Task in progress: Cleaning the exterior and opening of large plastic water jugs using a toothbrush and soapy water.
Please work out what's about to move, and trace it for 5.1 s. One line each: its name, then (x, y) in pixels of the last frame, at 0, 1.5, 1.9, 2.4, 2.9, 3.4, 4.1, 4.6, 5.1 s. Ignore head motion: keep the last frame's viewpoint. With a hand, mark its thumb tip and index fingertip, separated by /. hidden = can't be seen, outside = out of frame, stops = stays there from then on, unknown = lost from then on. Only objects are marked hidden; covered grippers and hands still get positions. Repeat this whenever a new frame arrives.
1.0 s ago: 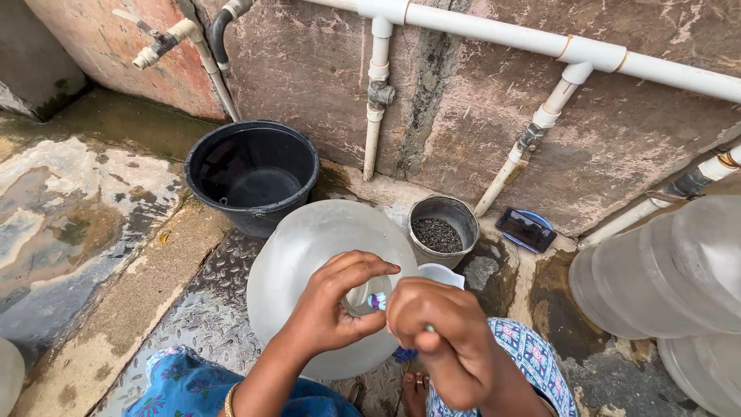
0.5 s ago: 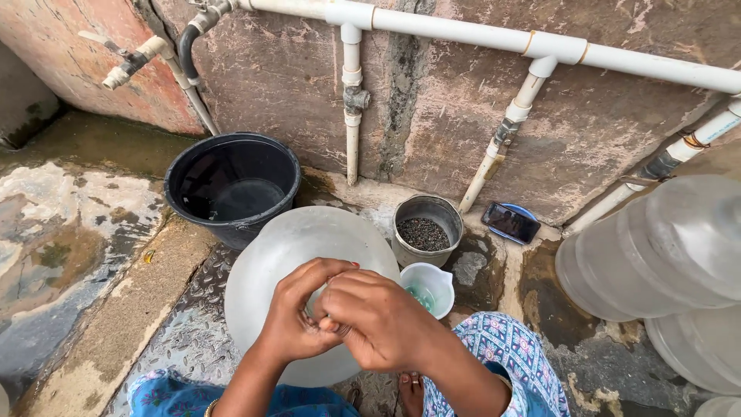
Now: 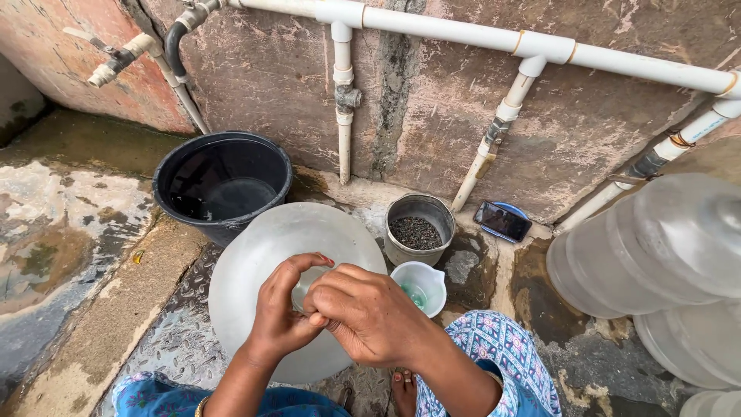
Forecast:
teal and purple toothbrush: hidden hidden hidden hidden (336, 329) (343, 328) (353, 327) (339, 305) (328, 289)
left hand: (342, 313)/(320, 261) (352, 322)/(340, 280) (343, 298)/(327, 260) (341, 322)/(336, 268) (358, 328)/(346, 279) (357, 320)/(345, 283) (353, 319)/(346, 277) (352, 315)/(345, 274) (347, 308)/(328, 263)
right hand: (319, 323)/(316, 314) (304, 357)/(325, 360) (304, 321)/(317, 323) (315, 306)/(317, 317) (317, 344)/(331, 347) (312, 332)/(326, 331) (340, 333)/(345, 334) (319, 322)/(329, 323) (314, 302)/(320, 301)

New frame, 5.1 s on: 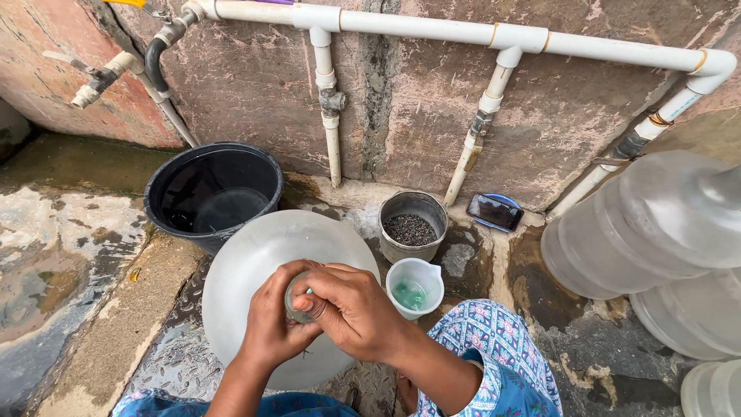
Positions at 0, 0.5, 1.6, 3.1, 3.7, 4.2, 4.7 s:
teal and purple toothbrush: (309, 292) (299, 305) hidden hidden (329, 335) hidden hidden
left hand: (333, 310)/(312, 267) (332, 302)/(322, 274) (339, 305)/(321, 271) (348, 315)/(349, 281) (357, 318)/(343, 281) (337, 293)/(318, 263) (330, 310)/(324, 273)
right hand: (295, 306)/(302, 305) (292, 321)/(298, 315) (290, 338)/(307, 335) (307, 356)/(328, 353) (312, 350)/(335, 357) (292, 304)/(312, 306) (283, 340)/(294, 332)

